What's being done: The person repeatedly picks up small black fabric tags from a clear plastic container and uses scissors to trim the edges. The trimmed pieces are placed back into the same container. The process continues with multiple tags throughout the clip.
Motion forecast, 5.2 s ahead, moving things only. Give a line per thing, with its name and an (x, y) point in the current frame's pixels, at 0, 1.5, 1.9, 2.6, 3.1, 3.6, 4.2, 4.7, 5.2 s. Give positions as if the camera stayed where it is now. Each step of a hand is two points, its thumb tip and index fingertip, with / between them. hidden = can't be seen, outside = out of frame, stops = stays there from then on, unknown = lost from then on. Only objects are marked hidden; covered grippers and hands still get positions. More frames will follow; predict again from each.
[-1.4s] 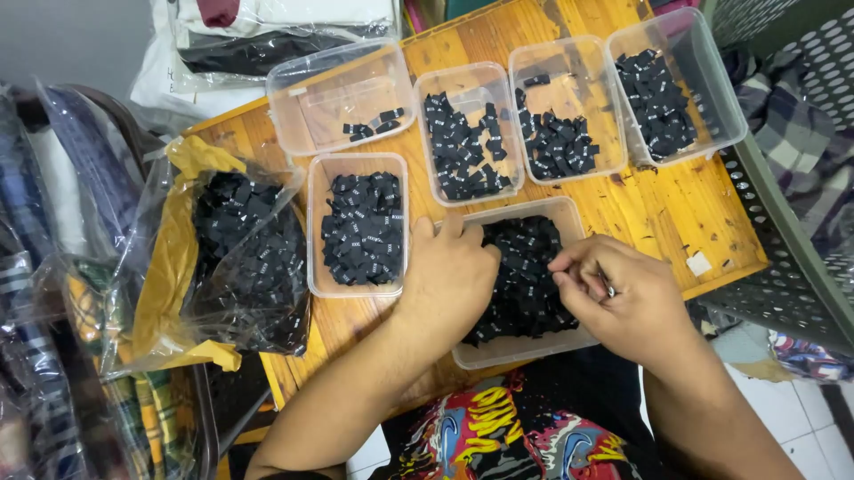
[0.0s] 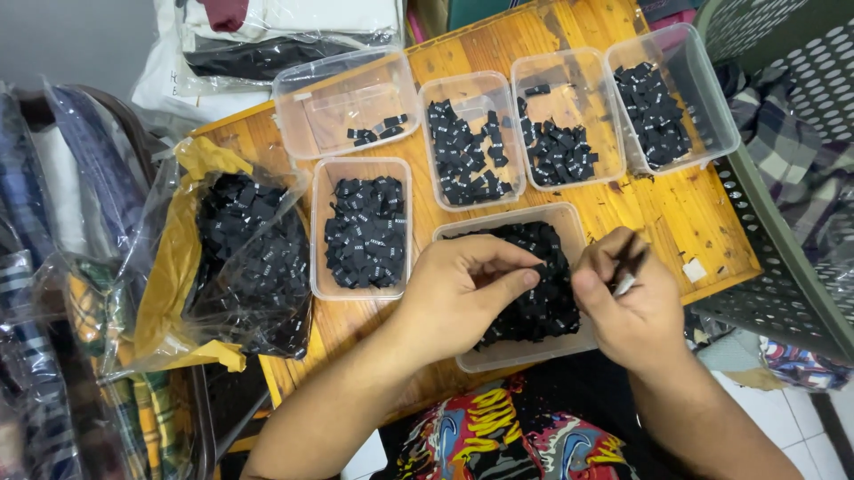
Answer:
small black thread snips: (626, 271) (553, 291) (554, 290) (578, 283) (589, 283) (624, 273) (611, 278) stops
small black fabric tag: (542, 269) (541, 277) (543, 278) (533, 263) hidden hidden (549, 274) (552, 283) (550, 284)
left hand: (533, 273)/(541, 264) (532, 282)/(537, 310) (533, 283)/(537, 307) (528, 271)/(542, 243) (515, 265)/(555, 253) (536, 288)/(580, 255) (539, 276)/(546, 262) (544, 285)/(538, 279) (548, 290)/(551, 283)
right hand: (580, 266)/(601, 285) (566, 302)/(538, 321) (565, 302)/(540, 320) (589, 285)/(548, 300) (602, 281)/(556, 294) (577, 282)/(581, 301) (568, 292)/(560, 278) (565, 291)/(562, 282) (561, 290)/(559, 294)

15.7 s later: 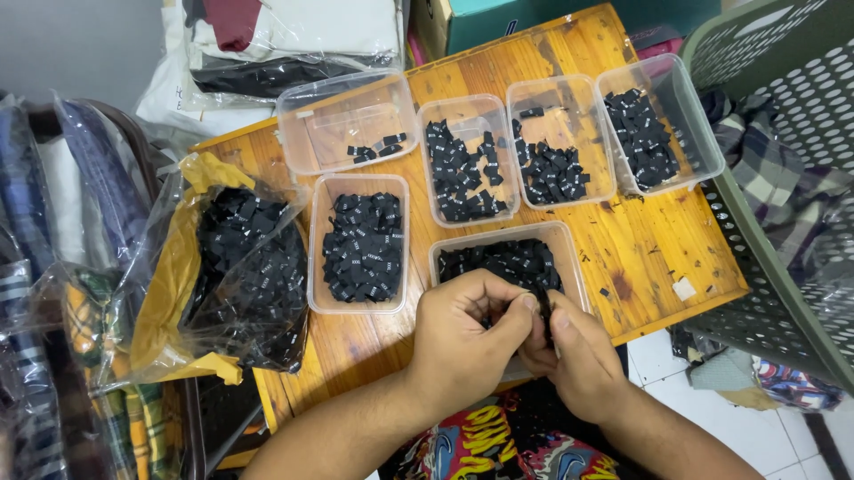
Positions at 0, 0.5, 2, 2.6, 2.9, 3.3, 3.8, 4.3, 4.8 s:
small black thread snips: (547, 319) hidden (607, 293) (610, 299) (615, 293) (600, 316) (552, 320) (539, 321) (538, 322)
small black fabric tag: hidden hidden (540, 290) (545, 303) (548, 299) (544, 313) (535, 297) (528, 294) (526, 295)
left hand: (531, 297)/(531, 313) (440, 245)/(450, 241) (529, 292)/(538, 280) (536, 308)/(545, 283) (542, 326)/(550, 274) (541, 320)/(549, 303) (522, 298)/(529, 297) stops
right hand: (555, 312)/(545, 348) (619, 270)/(587, 280) (565, 309)/(564, 286) (560, 310)/(559, 312) (567, 310)/(561, 313) (554, 324)/(555, 321) (564, 325)/(536, 342) (552, 322)/(519, 335) (547, 320)/(520, 339)

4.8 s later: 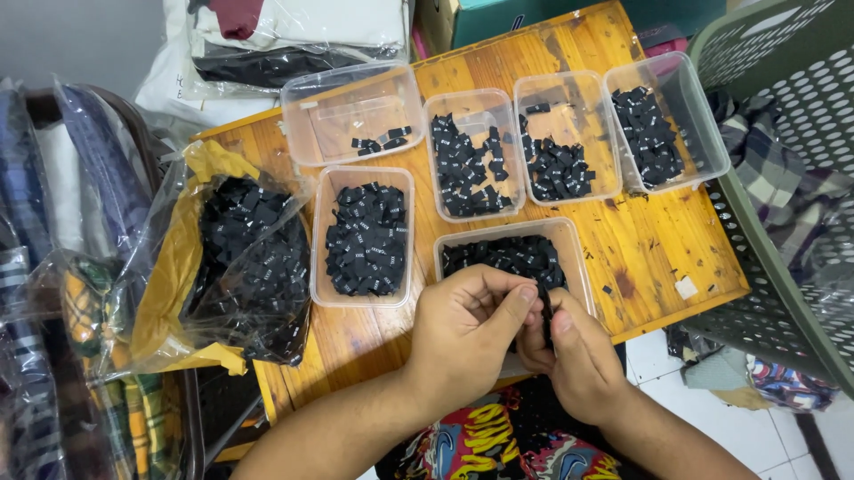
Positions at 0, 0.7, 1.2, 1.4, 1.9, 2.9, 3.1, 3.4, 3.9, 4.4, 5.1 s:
small black thread snips: (547, 316) (546, 315) (544, 316) (544, 316) (553, 311) (593, 294) (608, 286) (589, 297) (578, 303) (551, 311) (549, 313)
small black fabric tag: (538, 288) (536, 287) (535, 288) (536, 288) (537, 287) (544, 311) (553, 288) (538, 285) (540, 298) (529, 285) (521, 285)
left hand: (529, 288)/(534, 293) (525, 286)/(530, 292) (524, 287)/(531, 292) (526, 288)/(531, 293) (524, 288)/(531, 290) (549, 325)/(539, 258) (557, 316)/(545, 267) (541, 295)/(540, 292) (531, 302)/(532, 293) (523, 291)/(529, 287) (518, 293)/(522, 290)
right hand: (557, 314)/(529, 333) (558, 313)/(527, 331) (555, 314)/(527, 335) (555, 315)/(529, 335) (566, 312)/(532, 334) (560, 309)/(551, 314) (573, 293)/(563, 296) (559, 305)/(543, 302) (584, 316)/(558, 287) (556, 324)/(549, 300) (546, 324)/(542, 302)

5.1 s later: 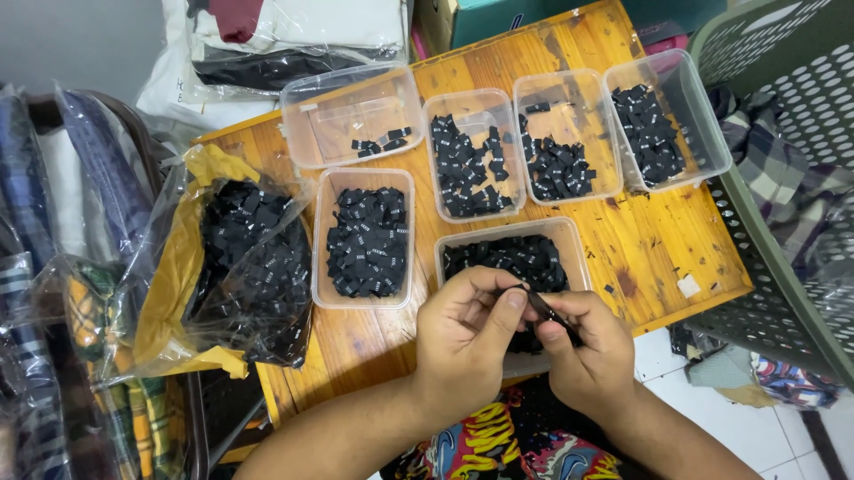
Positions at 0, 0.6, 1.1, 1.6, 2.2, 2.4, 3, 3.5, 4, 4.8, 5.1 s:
small black thread snips: (550, 313) (550, 314) (554, 310) (606, 257) (610, 267) (608, 252) (616, 256) (644, 247) (630, 254) (622, 271) (622, 274)
left hand: (518, 295)/(522, 291) (518, 297)/(525, 292) (520, 298)/(523, 291) (393, 254)/(396, 244) (476, 266)/(487, 258) (497, 266)/(508, 270) (496, 295)/(515, 270) (536, 344)/(568, 297) (492, 294)/(492, 306) (513, 320)/(515, 285) (499, 277)/(506, 274)
right hand: (547, 325)/(543, 302) (546, 327)/(543, 304) (556, 323)/(549, 301) (618, 271)/(597, 255) (631, 268)/(589, 248) (614, 274)/(595, 243) (603, 274)/(597, 244) (624, 265)/(612, 248) (615, 266)/(589, 249) (583, 289)/(580, 259) (589, 289)/(582, 263)

